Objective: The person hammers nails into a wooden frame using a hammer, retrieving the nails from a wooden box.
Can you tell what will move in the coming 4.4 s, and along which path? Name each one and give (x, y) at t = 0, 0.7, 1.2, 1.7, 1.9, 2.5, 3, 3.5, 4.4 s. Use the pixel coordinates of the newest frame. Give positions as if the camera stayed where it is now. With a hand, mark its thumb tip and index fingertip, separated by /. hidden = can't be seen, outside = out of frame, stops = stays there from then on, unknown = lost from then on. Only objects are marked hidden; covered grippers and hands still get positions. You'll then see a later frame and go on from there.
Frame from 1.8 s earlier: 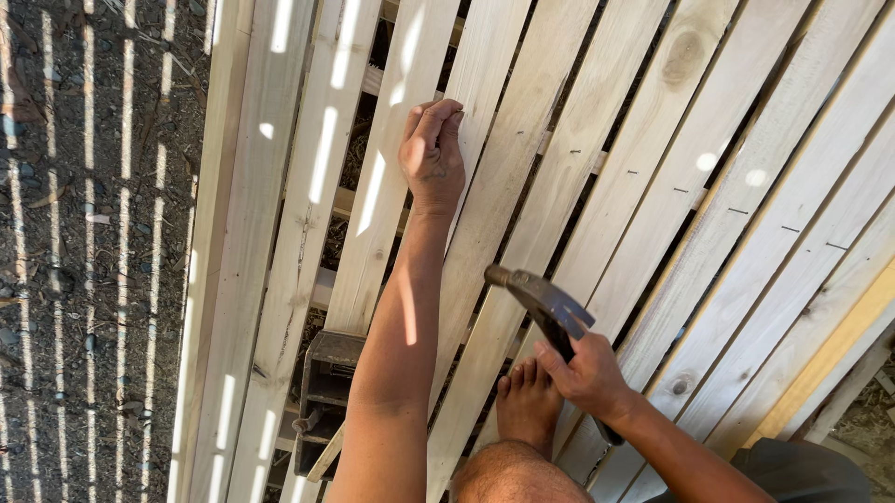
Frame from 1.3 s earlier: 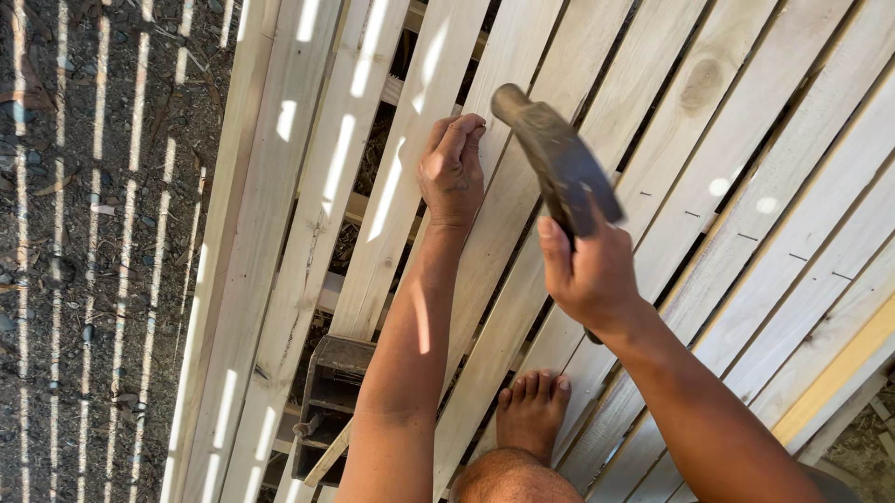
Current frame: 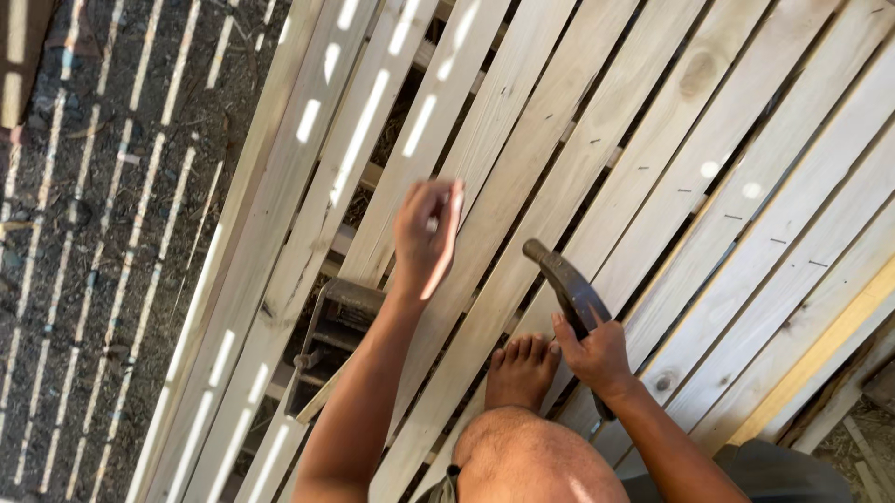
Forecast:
claw hammer with black handle: (582, 316) (537, 383) (529, 384) (527, 384) (527, 380) (532, 379) (541, 378) (549, 318) (484, 117)
thin steel nail: hidden hidden hidden hidden hidden (380, 345) (427, 104) (437, 73) (432, 72)
left hand: (457, 193)/(459, 196) (340, 428)/(335, 433) (357, 429)/(348, 429) (361, 421)/(350, 422) (354, 425)/(349, 424) (366, 338)/(364, 343) (422, 91)/(423, 91) (433, 73)/(432, 68) (435, 75)/(437, 65)
right hand: (553, 314)/(560, 305) (525, 405)/(530, 384) (517, 410)/(527, 390) (518, 407)/(529, 386) (518, 404)/(528, 381) (525, 400)/(533, 378) (527, 387)/(537, 378) (528, 326)/(531, 317) (467, 124)/(486, 121)

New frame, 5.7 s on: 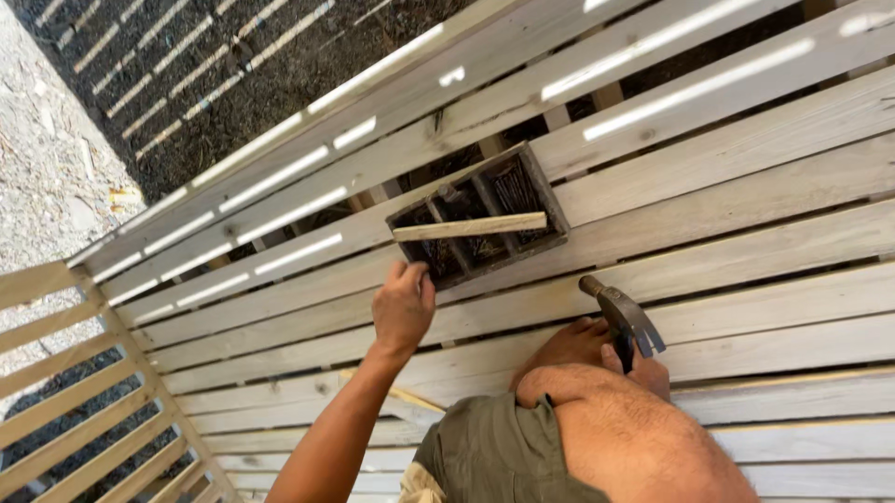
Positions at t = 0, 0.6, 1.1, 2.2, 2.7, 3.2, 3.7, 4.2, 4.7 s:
claw hammer with black handle: (624, 335) (613, 342) (620, 334) (763, 317) outside outside outside outside outside
thin steel nail: hidden hidden hidden (700, 307) (835, 219) outside outside outside outside
left hand: (428, 271)/(427, 263) (438, 282)/(432, 275) (425, 286)/(425, 285) (702, 298)/(698, 298) (830, 225)/(832, 215) outside outside outside outside
right hand: (600, 346)/(616, 336) (593, 359)/(606, 348) (600, 350)/(612, 344) (719, 303)/(739, 299) (883, 211)/(884, 220) outside/(894, 149) outside outside outside

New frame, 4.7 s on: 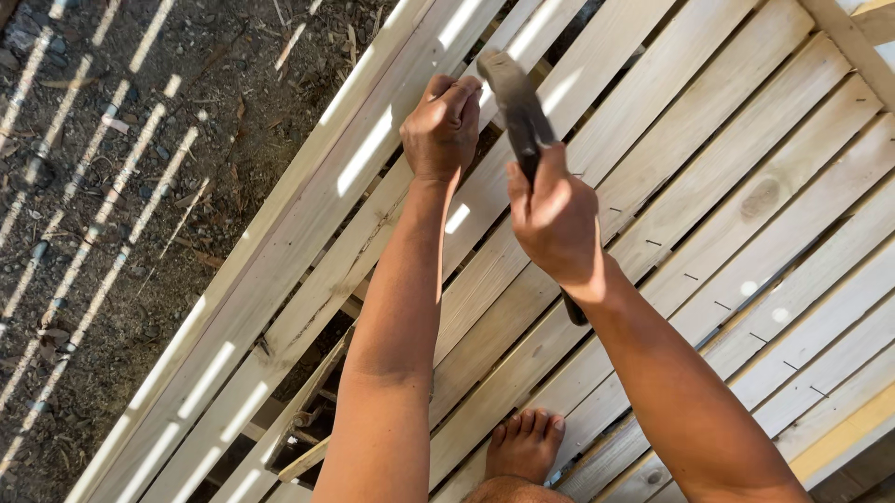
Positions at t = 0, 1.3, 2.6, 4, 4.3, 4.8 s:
claw hammer with black handle: (536, 156) outside outside outside outside outside
left hand: (475, 92)/(475, 86) outside outside outside outside outside
right hand: (509, 166)/(529, 155) outside outside outside outside outside

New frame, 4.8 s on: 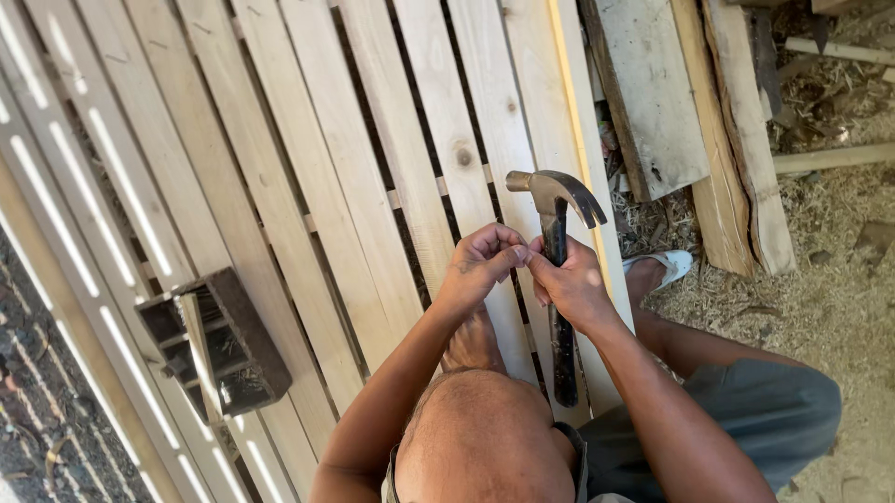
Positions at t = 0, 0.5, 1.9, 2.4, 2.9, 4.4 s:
claw hammer with black handle: (557, 261) (604, 254) (515, 226) (536, 237) (506, 233) (485, 236)
thin steel nail: (527, 251) (508, 141) (481, 167) hidden hidden hidden
thin steel nail: hidden hidden hidden (499, 226) (474, 243) (442, 264)
left hand: (520, 252)/(521, 251) (497, 154)/(500, 150) (464, 176)/(461, 177) (489, 216)/(494, 201) (466, 238)/(476, 220) (442, 265)/(443, 262)
right hand: (524, 252)/(530, 257) (579, 247)/(582, 250) (512, 245)/(529, 224) (503, 243)/(516, 216) (484, 253)/(485, 239) (472, 252)/(491, 257)

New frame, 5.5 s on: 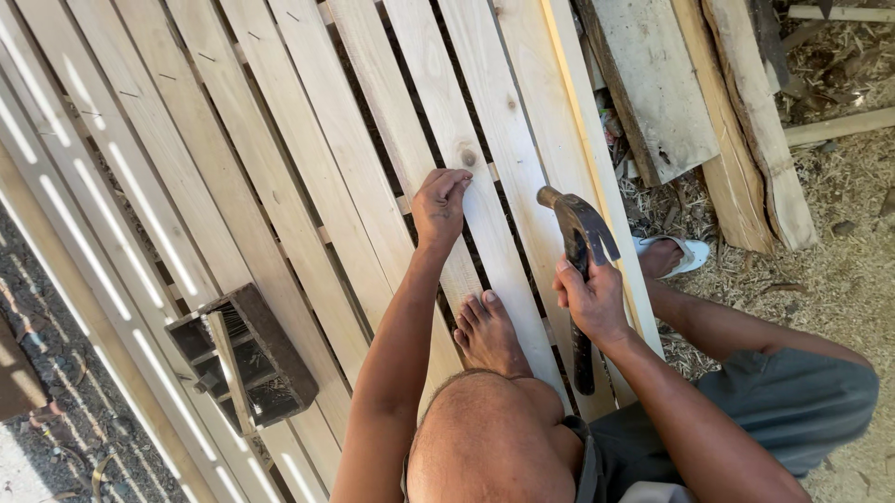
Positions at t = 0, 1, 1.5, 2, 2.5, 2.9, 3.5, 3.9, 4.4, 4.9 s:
claw hammer with black handle: (579, 265) (534, 226) (546, 243) (548, 234) (545, 228) (535, 226) (520, 218) (492, 219) (490, 221) (516, 205)
thin steel nail: hidden hidden hidden (437, 203) (434, 194) (438, 184) (438, 184) (434, 183) (441, 193) hidden
left hand: (464, 180)/(467, 175) (471, 179)/(474, 174) (442, 200)/(442, 181) (435, 204)/(438, 201) (431, 191)/(427, 175) (436, 188)/(437, 184) (434, 187)/(438, 182) (434, 187)/(434, 179) (436, 188)/(437, 179) (428, 185)/(426, 179)
right hand: (562, 262)/(561, 261) (511, 236)/(519, 223) (529, 234)/(537, 204) (529, 230)/(531, 215) (527, 225)/(529, 224) (518, 224)/(518, 216) (502, 222)/(504, 225) (468, 220)/(484, 214) (475, 228)/(485, 216) (499, 215)/(512, 234)

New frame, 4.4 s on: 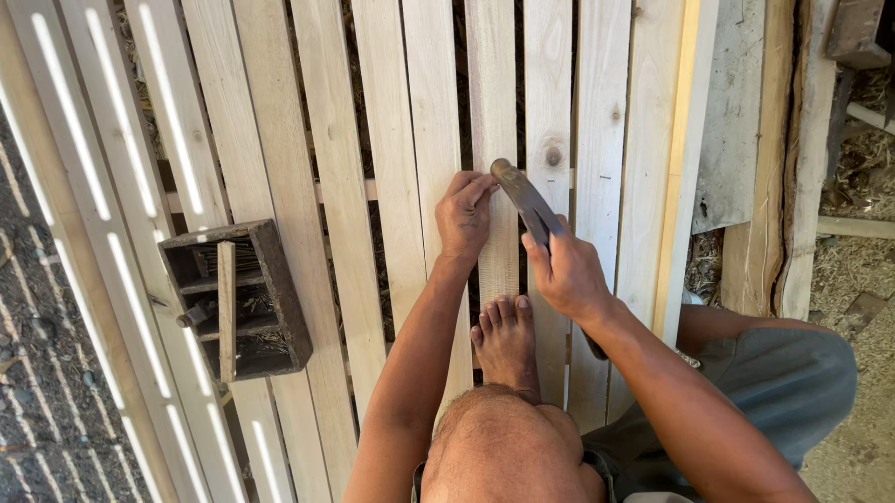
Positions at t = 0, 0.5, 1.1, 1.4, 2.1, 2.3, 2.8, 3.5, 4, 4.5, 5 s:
claw hammer with black handle: (545, 233) (582, 227) (545, 284) (519, 296) (543, 291) (543, 295) (540, 297) (524, 297) (484, 287) (492, 228) (487, 244)
short pale wooden stick: (227, 312) (227, 312) (227, 312) (227, 312) (202, 325) stops
small bunch of nails: hidden hidden hidden hidden hidden hidden hidden (247, 355) (333, 338) (403, 308) (412, 293)
left hand: (491, 177)/(496, 168) (489, 174)/(490, 167) (260, 359)/(260, 349) (282, 349)/(273, 346) (260, 340)/(261, 341) (271, 344)/(273, 342) (262, 349)/(259, 348) (246, 362)/(253, 356) (298, 329)/(337, 338) (386, 271)/(414, 302) (378, 255)/(435, 224)
right hand: (528, 236)/(541, 227) (561, 233)/(565, 255) (525, 298)/(532, 295) (500, 312)/(505, 312) (524, 306)/(530, 302) (524, 309)/(531, 304) (521, 311)/(527, 307) (506, 311)/(512, 308) (462, 299)/(468, 296) (460, 244)/(468, 230) (448, 270)/(464, 257)

